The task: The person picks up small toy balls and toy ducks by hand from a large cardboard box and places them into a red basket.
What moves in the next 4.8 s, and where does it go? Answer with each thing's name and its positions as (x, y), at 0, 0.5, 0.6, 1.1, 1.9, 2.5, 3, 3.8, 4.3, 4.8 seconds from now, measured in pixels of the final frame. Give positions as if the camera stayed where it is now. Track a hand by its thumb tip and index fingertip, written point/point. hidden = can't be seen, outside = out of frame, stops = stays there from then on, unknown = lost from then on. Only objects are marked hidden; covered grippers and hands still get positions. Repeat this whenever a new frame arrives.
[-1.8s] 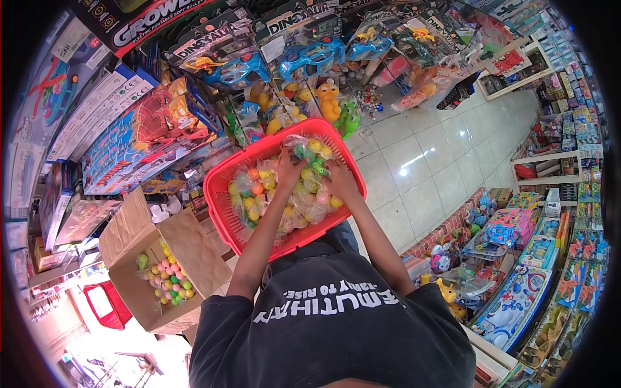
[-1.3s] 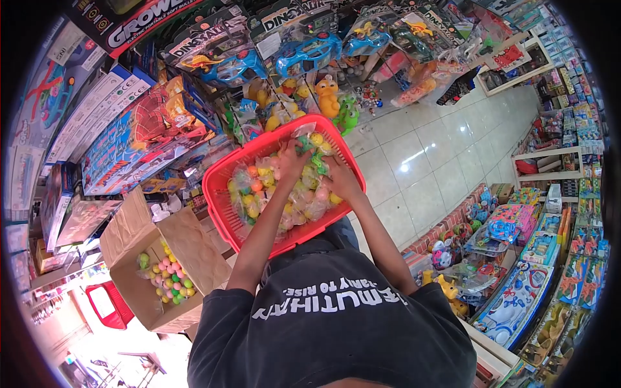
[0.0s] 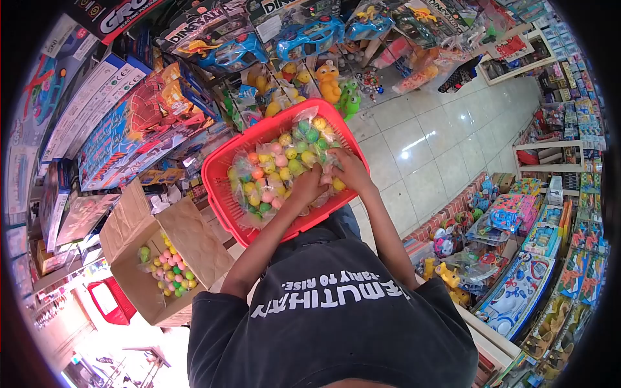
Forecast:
left hand: (328, 186)/(319, 174) (321, 199)/(323, 184) (319, 198)/(324, 182) (324, 192)/(326, 182) (321, 240)/(323, 235) (288, 283)/(289, 284) (250, 310)/(250, 307) (146, 317)/(143, 311) (162, 299)/(162, 295) (153, 299)/(154, 297)
right hand: (335, 167)/(333, 151) (333, 169)/(330, 153) (334, 170)/(330, 154) (340, 170)/(341, 154) (342, 231)/(343, 228) (326, 244)/(328, 243) (262, 287)/(264, 283) (156, 296)/(156, 294) (165, 291)/(162, 285) (163, 295)/(157, 292)

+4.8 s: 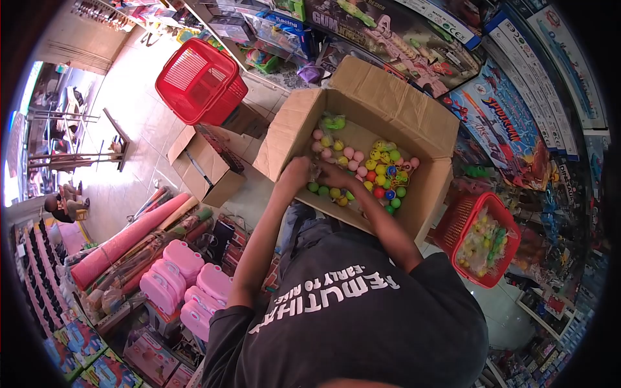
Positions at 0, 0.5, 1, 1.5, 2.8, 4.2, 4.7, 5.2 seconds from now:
bag of yellow and blue balls: (314, 172) (333, 164) (312, 152) (311, 151) (416, 221) (488, 241) (490, 241) (488, 248)
bag of yellow patterned balls: (342, 198) (342, 198) (341, 197) (339, 193) (416, 248) (483, 262) (470, 261) (469, 262)
left hand: (307, 168)/(308, 165) (335, 181)/(333, 152) (316, 154)/(317, 148) (315, 148)/(315, 147) (423, 242)/(425, 234) (495, 245)/(492, 245) (494, 249)/(492, 245) (489, 255)/(493, 245)
right hand: (316, 176)/(310, 164) (337, 165)/(333, 160) (342, 196)/(335, 186) (339, 194)/(332, 183) (426, 260)/(432, 250) (489, 268)/(494, 265) (475, 265)/(479, 265) (475, 268)/(479, 268)

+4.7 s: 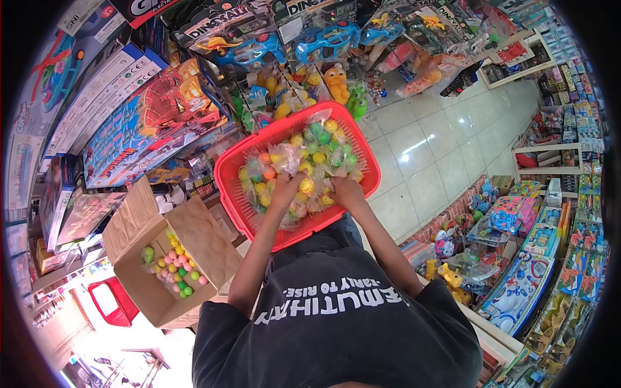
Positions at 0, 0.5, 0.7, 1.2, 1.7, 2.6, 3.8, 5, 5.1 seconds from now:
bag of yellow and blue balls: (295, 169) (320, 162) (321, 163) (327, 163) (328, 163) (326, 164) (326, 164) hidden hidden
left hand: (304, 172)/(304, 166) (326, 170)/(321, 152) (322, 177)/(320, 153) (324, 175)/(322, 153) (324, 176)/(322, 156) (323, 199)/(325, 180) (307, 262)/(306, 261) (216, 337)/(215, 330) (203, 338)/(201, 332)
right hand: (329, 194)/(335, 184) (331, 196)/(340, 186) (330, 195)/(339, 184) (331, 191)/(338, 182) (333, 189)/(339, 177) (331, 193)/(337, 182) (338, 258)/(341, 256) (225, 332)/(226, 327) (202, 339)/(202, 335)

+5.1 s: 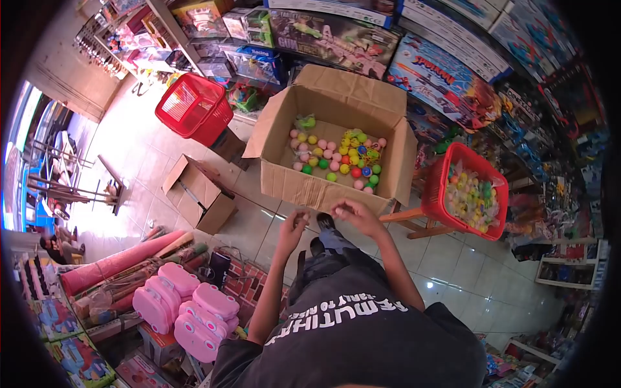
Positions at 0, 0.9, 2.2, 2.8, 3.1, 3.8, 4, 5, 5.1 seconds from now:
small bag of yellow balls: hidden (296, 158) (293, 155) (305, 151) (317, 161) (380, 201) (406, 222) (472, 200) (471, 192)
clear bag of yellow balls: hidden hidden (313, 142) (326, 141) (337, 144) (400, 206) (427, 230) (503, 213) (504, 202)
left hand: (306, 218)/(307, 213) (298, 144)/(299, 142) (301, 149)/(295, 140) (309, 143)/(313, 141) (324, 149)/(329, 141) (399, 196)/(406, 196) (426, 221)/(431, 222) (489, 206)/(489, 202) (489, 197)/(488, 195)
right hand: (337, 213)/(334, 212) (309, 156)/(308, 151) (311, 145)/(313, 133) (331, 141)/(331, 143) (335, 153)/(350, 138) (406, 209)/(422, 202) (431, 234)/(434, 228) (503, 217)/(506, 214) (505, 207)/(509, 201)

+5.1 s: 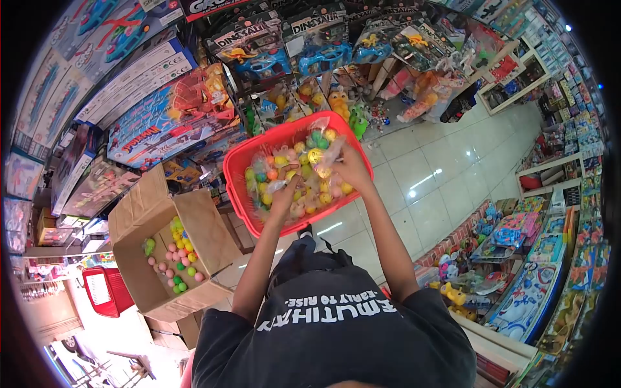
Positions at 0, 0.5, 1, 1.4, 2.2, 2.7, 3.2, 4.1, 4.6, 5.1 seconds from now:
bag of yellow patterned balls: hidden hidden hidden (326, 186) (318, 196) (319, 195) (316, 199) hidden hidden hidden
small bag of yellow balls: (285, 180) (294, 157) (296, 161) (304, 172) (304, 172) (304, 172) (304, 172) hidden hidden hidden
clear bag of yellow balls: (322, 160) (313, 140) (314, 140) (311, 147) (311, 147) (311, 147) (311, 147) hidden hidden hidden
left hand: (299, 174)/(299, 169) (304, 156)/(302, 146) (309, 159)/(307, 151) (315, 196)/(306, 178) (314, 209)/(313, 187) (313, 211)/(309, 187) (309, 248)/(312, 249) (270, 308)/(272, 307) (210, 327)/(210, 320) (148, 293)/(146, 287)
right hand: (328, 163)/(329, 150) (314, 149)/(315, 138) (320, 152)/(321, 142) (331, 172)/(332, 165) (329, 201)/(326, 193) (333, 195)/(332, 186) (355, 234)/(356, 232) (304, 268)/(307, 267) (208, 321)/(209, 321) (164, 280)/(164, 278)

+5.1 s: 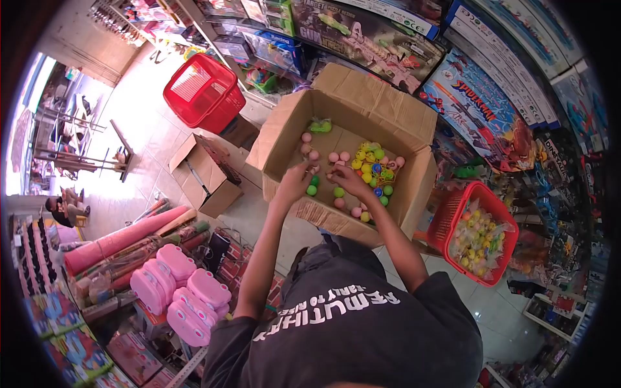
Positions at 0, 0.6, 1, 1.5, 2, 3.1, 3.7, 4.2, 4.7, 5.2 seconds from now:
bag with yellow spotted toy: hidden (303, 153) (315, 152) (323, 151) (328, 150) (311, 153) (316, 146) (322, 178) (383, 228) (426, 283)
bag of lime green balls: (320, 126) (320, 126) (320, 126) (320, 126) (320, 126) (324, 131) (334, 150) (345, 183) (398, 240) (435, 298)
left hand: (313, 173)/(313, 165) (312, 149)/(310, 151) (320, 156)/(316, 143) (324, 145)/(318, 141) (326, 151)/(327, 140) (317, 156)/(314, 148) (320, 141)/(325, 141) (327, 177)/(340, 170) (388, 232)/(400, 223) (433, 287)/(437, 280)
right hand: (330, 178)/(328, 175) (322, 154)/(321, 149) (364, 144)/(363, 134) (373, 148)/(370, 138) (337, 141)/(341, 137) (328, 138)/(331, 124) (340, 153)/(344, 152) (355, 187)/(364, 181) (405, 248)/(408, 246) (441, 302)/(443, 305)

